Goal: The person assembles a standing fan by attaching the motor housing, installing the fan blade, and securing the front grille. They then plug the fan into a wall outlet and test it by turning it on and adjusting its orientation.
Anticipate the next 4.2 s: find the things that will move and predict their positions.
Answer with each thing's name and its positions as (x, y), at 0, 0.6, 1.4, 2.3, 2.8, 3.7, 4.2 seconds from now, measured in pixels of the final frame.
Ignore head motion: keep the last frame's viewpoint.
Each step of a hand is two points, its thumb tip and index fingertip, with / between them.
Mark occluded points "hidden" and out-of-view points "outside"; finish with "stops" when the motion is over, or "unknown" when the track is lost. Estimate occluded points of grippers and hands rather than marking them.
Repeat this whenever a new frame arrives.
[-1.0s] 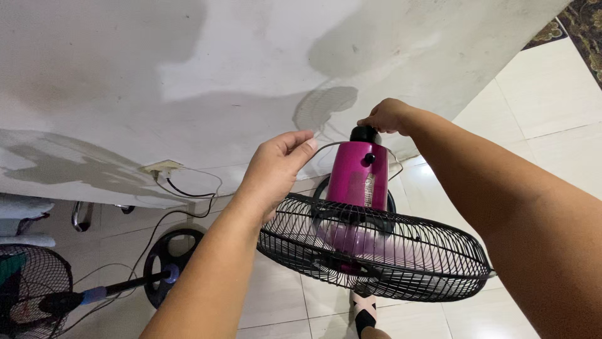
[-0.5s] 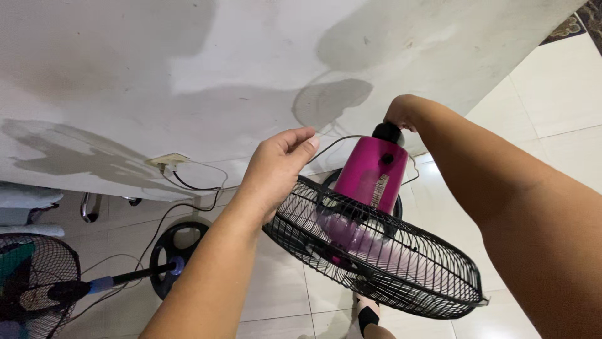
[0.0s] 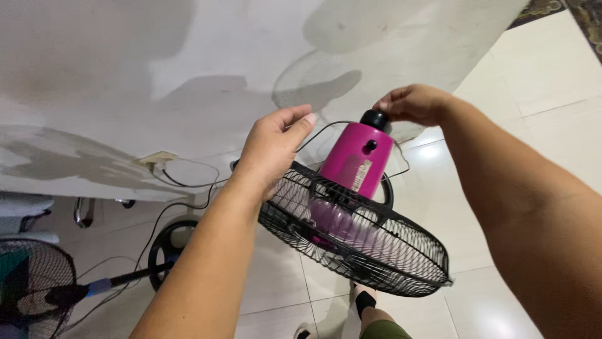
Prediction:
left hand: (312, 119)/(311, 110) (323, 121)/(320, 110) (220, 214)/(242, 183) (147, 307)/(180, 259) (156, 301)/(191, 265) (203, 285)/(227, 259) (211, 293)/(234, 262)
right hand: (382, 103)/(376, 108) (378, 109)/(379, 106) (341, 235)/(357, 198) outside/(363, 338) outside/(363, 328) outside/(402, 325) outside/(404, 310)

